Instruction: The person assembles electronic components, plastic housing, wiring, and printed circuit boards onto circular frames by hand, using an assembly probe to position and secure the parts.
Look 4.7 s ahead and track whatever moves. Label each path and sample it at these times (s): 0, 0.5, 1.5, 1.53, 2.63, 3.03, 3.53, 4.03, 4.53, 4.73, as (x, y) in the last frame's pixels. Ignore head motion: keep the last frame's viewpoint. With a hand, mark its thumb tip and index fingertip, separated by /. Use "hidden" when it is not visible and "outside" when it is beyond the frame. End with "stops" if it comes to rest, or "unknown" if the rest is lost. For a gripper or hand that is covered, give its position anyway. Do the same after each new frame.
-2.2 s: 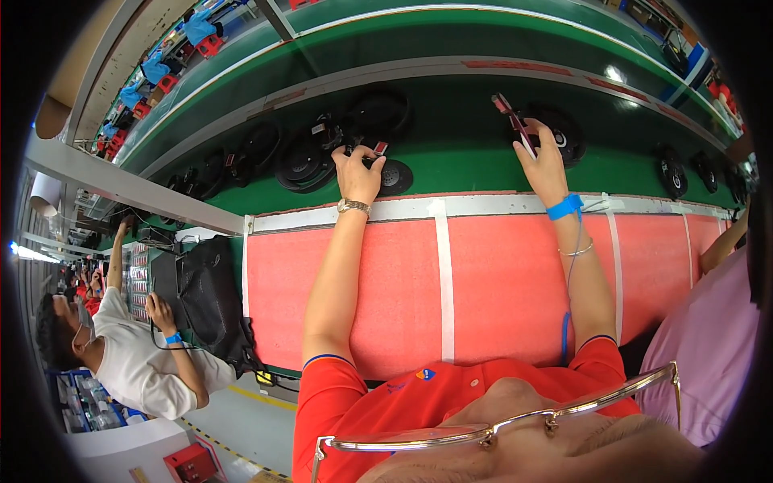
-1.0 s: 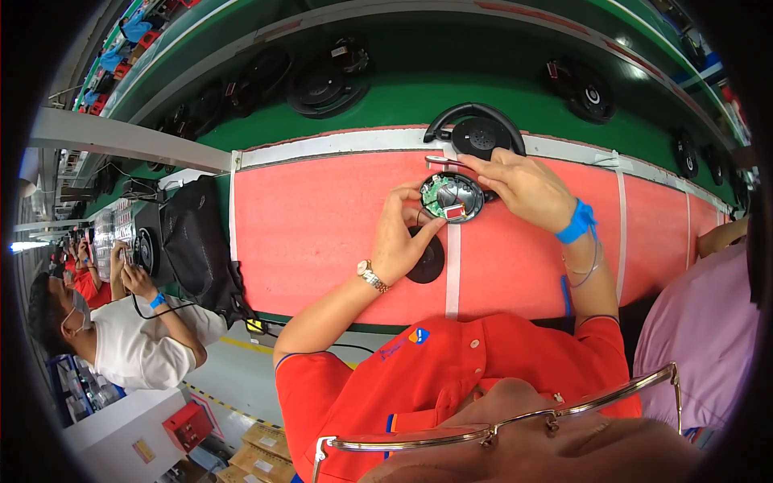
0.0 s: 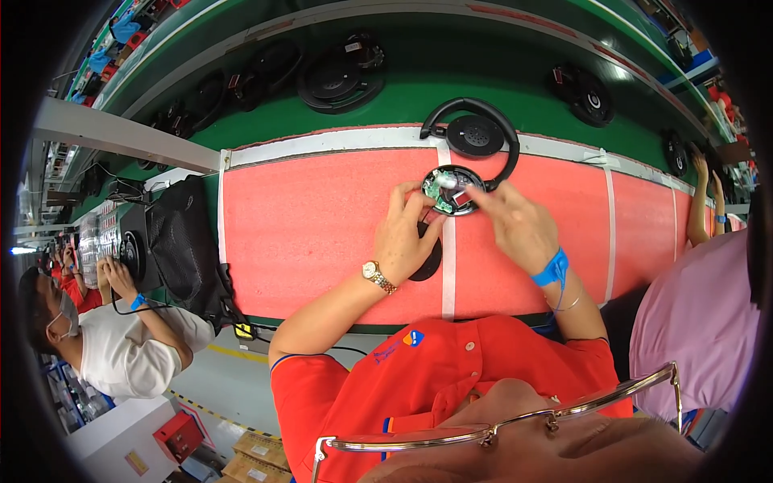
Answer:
pink and white toothbrush: (469, 188) (472, 187) (570, 92) (567, 96) (566, 92) (491, 92) (468, 85) (513, 108) (478, 125) (463, 138)
black headphones with open earcup: (471, 157) (471, 158) (528, 83) (527, 83) (562, 85) stops
black headphones with open earcup: (341, 76) (341, 76) (341, 76) (341, 76) (341, 76) (442, 52) (469, 100) (548, 216) (499, 188) (479, 191)
left hand: (441, 220)/(431, 204) (442, 221)/(430, 208) (449, 102)/(421, 73) (452, 97)/(425, 71) (457, 103)/(429, 65) (416, 116)/(392, 64) (463, 158)/(452, 109) (395, 116)/(423, 138) (437, 240)/(448, 227) (436, 261)/(452, 245)
right hand: (494, 215)/(466, 195) (499, 206)/(477, 185) (538, 99)/(545, 92) (539, 100)/(543, 93) (543, 99)/(551, 90) (484, 107)/(484, 100) (461, 114)/(470, 110) (523, 151)/(509, 125) (484, 133)/(473, 113) (485, 157)/(471, 127)

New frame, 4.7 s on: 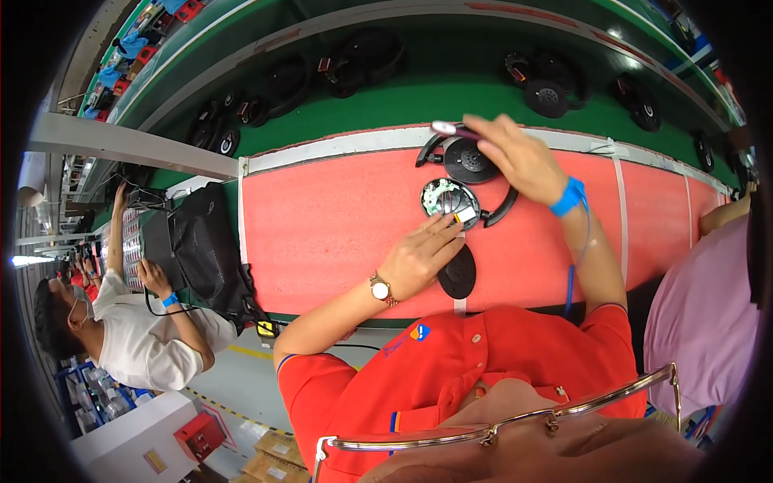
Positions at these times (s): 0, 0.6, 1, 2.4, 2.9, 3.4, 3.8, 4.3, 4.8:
pink and white toothbrush: (466, 133) (483, 213) (480, 221) (548, 86) (555, 107) (554, 94) (514, 103) (527, 156) (476, 213)
black headphones with open earcup: (465, 179) (462, 190) (461, 190) (502, 80) (520, 69) (542, 71) stops
black headphones with open earcup: (361, 62) (361, 62) (361, 62) (361, 62) (361, 62) (435, 36) (479, 36) (474, 155) (463, 178)
left hand: (447, 254)/(461, 237) (471, 274)/(481, 253) (471, 276)/(480, 253) (452, 99)/(463, 88) (489, 87)/(492, 55) (422, 81)/(410, 66) (419, 83)/(421, 69) (417, 217)/(414, 170) (442, 240)/(440, 219)
right hand: (489, 149)/(473, 121) (508, 241)/(484, 220) (503, 248)/(482, 225) (531, 106)/(540, 97) (548, 96)/(545, 97) (541, 97)/(542, 85) (502, 83)/(491, 95) (510, 161)/(503, 169) (500, 229)/(477, 204)

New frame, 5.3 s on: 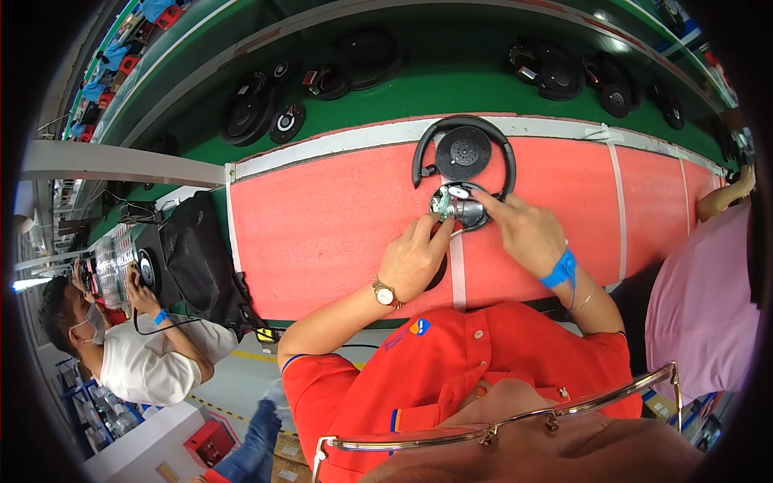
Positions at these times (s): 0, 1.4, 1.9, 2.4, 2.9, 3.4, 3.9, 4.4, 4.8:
pink and white toothbrush: (481, 198) (528, 79) (544, 85) (527, 63) (436, 57) (488, 155) (459, 189) (456, 185) (460, 183)
black headphones with open earcup: (463, 174) (484, 76) (501, 48) (523, 52) stops
black headphones with open earcup: (355, 63) (355, 63) (355, 63) (355, 63) (414, 47) (440, 141) (441, 154) stops
left hand: (442, 241)/(449, 219) (438, 85)/(424, 65) (463, 60)/(456, 46) (396, 90)/(356, 60) (369, 115)/(347, 85) (398, 204)/(390, 161) (420, 223)/(426, 201) (429, 227)/(435, 212) (429, 227)/(435, 211)
right hand: (501, 228)/(474, 203) (521, 104)/(526, 93) (532, 70)/(529, 76) (509, 81)/(509, 64) (434, 83)/(441, 71) (485, 181)/(484, 163) (479, 204)/(466, 175) (484, 204)/(457, 190) (485, 209)/(457, 192)

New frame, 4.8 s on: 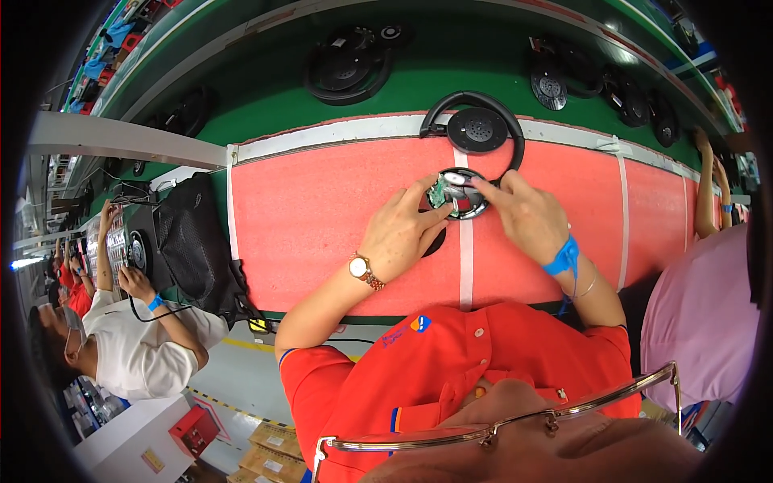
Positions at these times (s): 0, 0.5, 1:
pink and white toothbrush: (476, 184) (514, 105) (531, 106)
black headphones with open earcup: (472, 155) (499, 166) (532, 167)
left hand: (441, 226)/(449, 210) (440, 225)/(448, 208) (405, 243)/(424, 184)
right hand: (498, 212)/(473, 193) (506, 130)/(512, 104) (515, 122)/(509, 111)

